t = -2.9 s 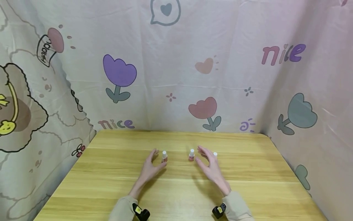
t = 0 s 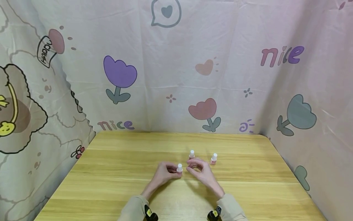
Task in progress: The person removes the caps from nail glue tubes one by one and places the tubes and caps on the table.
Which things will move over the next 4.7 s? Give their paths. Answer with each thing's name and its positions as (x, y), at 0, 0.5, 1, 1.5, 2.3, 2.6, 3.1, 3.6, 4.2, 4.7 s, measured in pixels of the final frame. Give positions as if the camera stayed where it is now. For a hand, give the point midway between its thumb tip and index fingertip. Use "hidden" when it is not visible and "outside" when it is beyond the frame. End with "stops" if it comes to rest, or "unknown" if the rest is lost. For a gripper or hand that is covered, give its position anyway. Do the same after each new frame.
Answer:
right hand: (184, 168) (182, 169) (178, 171) (176, 171) stops

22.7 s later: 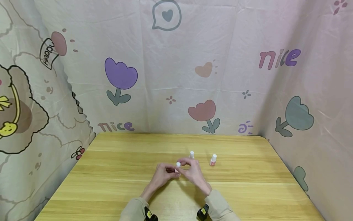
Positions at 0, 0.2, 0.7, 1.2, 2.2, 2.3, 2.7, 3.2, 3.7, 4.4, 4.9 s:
nail glue bottle with pink label: (177, 173) (177, 172) (177, 172) (178, 172) (178, 172) (178, 172) (178, 172) (178, 172) (176, 171) (171, 170) (167, 168)
white nail glue brush cap: (178, 165) (178, 164) (179, 164) (180, 163) (183, 160) (184, 160) (185, 159) (187, 159) (187, 159) (182, 162) (179, 162)
left hand: (176, 175) (176, 175) (176, 175) (177, 175) (176, 175) (176, 176) (176, 176) (176, 176) (175, 175) (170, 173) (165, 172)
right hand: (173, 168) (174, 167) (174, 167) (175, 165) (178, 162) (179, 162) (181, 161) (183, 160) (183, 161) (178, 164) (174, 164)

